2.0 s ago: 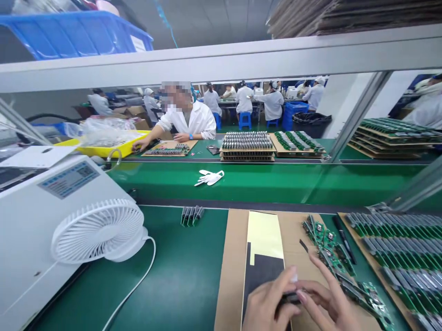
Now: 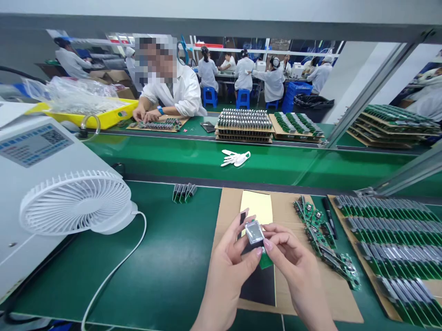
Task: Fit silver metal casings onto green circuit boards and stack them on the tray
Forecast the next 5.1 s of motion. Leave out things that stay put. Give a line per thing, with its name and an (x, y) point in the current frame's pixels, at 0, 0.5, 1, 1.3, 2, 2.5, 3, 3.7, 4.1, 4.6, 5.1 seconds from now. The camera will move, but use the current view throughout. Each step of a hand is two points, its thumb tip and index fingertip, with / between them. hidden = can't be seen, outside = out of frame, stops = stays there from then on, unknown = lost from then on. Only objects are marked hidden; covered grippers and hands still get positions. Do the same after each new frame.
green circuit board with silver casing: (257, 241) (257, 240) (257, 241) (257, 242) (258, 242) (259, 241) (256, 239) (261, 238) (267, 244) stops
small black adhesive strip: (242, 218) (242, 217) (243, 218) (246, 217) (244, 217) (244, 217) (236, 213) (245, 214) (253, 218) (254, 220) (251, 215)
left hand: (264, 244)/(247, 212) (264, 243)/(246, 212) (266, 245)/(246, 212) (269, 248)/(248, 213) (263, 240)/(246, 210) (264, 240)/(247, 210) (263, 237)/(242, 206) (265, 237)/(251, 209) (269, 245)/(259, 212) (268, 244)/(260, 214) (273, 244)/(254, 208)
right hand: (266, 242)/(267, 253) (267, 241)/(268, 253) (266, 242)/(269, 254) (265, 242)/(270, 255) (266, 242)/(270, 254) (269, 245)/(270, 255) (268, 247)/(269, 245) (271, 244)/(263, 238) (273, 244)/(273, 252) (272, 243)/(274, 252) (269, 244)/(271, 249)

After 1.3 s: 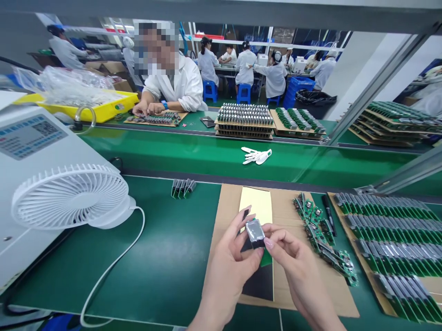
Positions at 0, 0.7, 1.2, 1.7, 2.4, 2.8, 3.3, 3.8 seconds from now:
green circuit board with silver casing: (257, 239) (257, 239) (258, 238) (255, 236) (261, 235) (267, 242) stops
small black adhesive strip: (245, 214) (244, 214) (244, 214) (236, 209) (245, 211) (253, 215) (254, 217) (251, 212)
left hand: (269, 245)/(247, 209) (263, 238)/(246, 207) (264, 237)/(246, 207) (263, 234)/(242, 203) (265, 235)/(251, 206) (269, 243)/(259, 209) (268, 241)/(260, 211) (273, 242)/(254, 205)
right hand: (265, 240)/(270, 253) (266, 239)/(270, 251) (269, 242)/(270, 252) (268, 244)/(268, 243) (271, 242)/(263, 235) (272, 242)/(273, 249) (272, 240)/(273, 249) (269, 241)/(270, 246)

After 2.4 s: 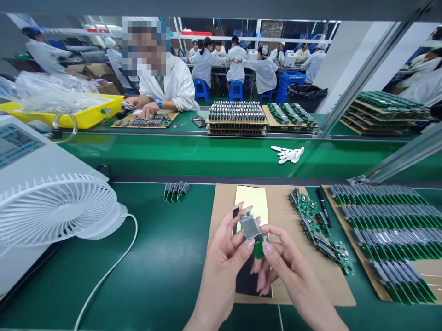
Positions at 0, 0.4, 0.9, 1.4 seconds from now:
green circuit board with silver casing: (253, 235) (259, 242) stops
small black adhesive strip: (235, 212) (244, 216) (246, 217) (243, 212)
left hand: (256, 236)/(243, 206) (260, 243)/(250, 209) (260, 242)/(252, 211) (265, 242)/(246, 205)
right hand: (263, 242)/(256, 235) (265, 242)/(267, 249) (264, 240)/(267, 248) (261, 242)/(264, 245)

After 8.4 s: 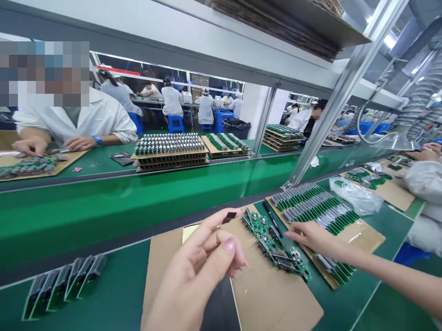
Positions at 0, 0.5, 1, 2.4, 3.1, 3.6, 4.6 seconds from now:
green circuit board with silver casing: hidden (235, 246) (203, 303) (198, 278) (207, 278) stops
small black adhesive strip: (230, 217) (192, 255) (214, 265) (219, 263) (209, 283) stops
left hand: (237, 232)/(237, 211) (214, 275)/(190, 254) (217, 297)/(219, 259) (199, 275)/(193, 251) (217, 283)/(203, 252) stops
right hand: (282, 232)/(287, 234) (243, 254)/(249, 264) (220, 266)/(216, 260) (222, 260)/(226, 261) (212, 276)/(220, 286) (209, 275)/(218, 288) (211, 279)/(219, 288)

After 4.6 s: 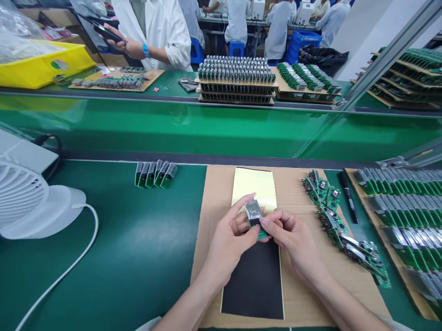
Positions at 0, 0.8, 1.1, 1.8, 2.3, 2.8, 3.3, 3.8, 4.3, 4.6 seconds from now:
green circuit board with silver casing: (256, 219) (256, 218) (252, 215) (247, 207) (258, 218) (258, 217) (258, 218) (258, 216) (260, 218) (226, 200)
left hand: (270, 226)/(254, 195) (265, 219)/(258, 196) (259, 215)/(252, 196) (249, 208)/(243, 185) (260, 217)/(259, 194) (260, 218)/(259, 196) (265, 220)/(260, 196) (262, 220)/(257, 193) (259, 219)/(258, 190) (226, 199)/(224, 186)
right hand: (261, 220)/(264, 230) (260, 219)/(264, 228) (271, 213)/(277, 217) (256, 223)/(253, 236) (264, 215)/(264, 228) (261, 217)/(264, 230) (261, 222)/(263, 229) (261, 220)/(263, 227) (261, 218)/(262, 229) (269, 212)/(263, 200)

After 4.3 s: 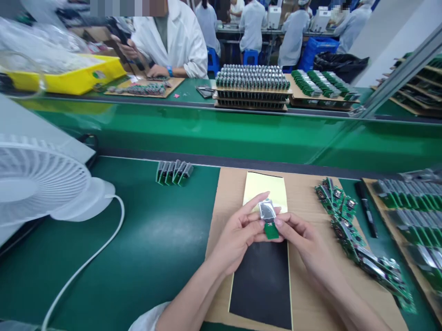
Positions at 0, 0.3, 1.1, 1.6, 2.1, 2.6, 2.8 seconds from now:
yellow backing sheet with black adhesive strips: (263, 246) (263, 246) (263, 246) (263, 246) (263, 246) (284, 247) (284, 246)
green circuit board with silver casing: (269, 219) (236, 200) hidden hidden hidden hidden hidden
bunch of upright circuit boards with silver casings: (174, 172) (174, 172) (169, 170) (201, 134) (224, 129) (234, 133) (234, 133)
left hand: (269, 219)/(267, 191) (236, 199)/(234, 186) (196, 171)/(178, 157) (209, 141)/(201, 134) (233, 145)/(222, 136) (262, 216)/(253, 207) (271, 227)/(260, 233)
right hand: (271, 219)/(271, 230) (279, 213)/(272, 202) (277, 217)/(263, 213) (275, 212)/(260, 213) (285, 204)/(273, 203) (266, 215)/(263, 205) (268, 214)/(266, 207)

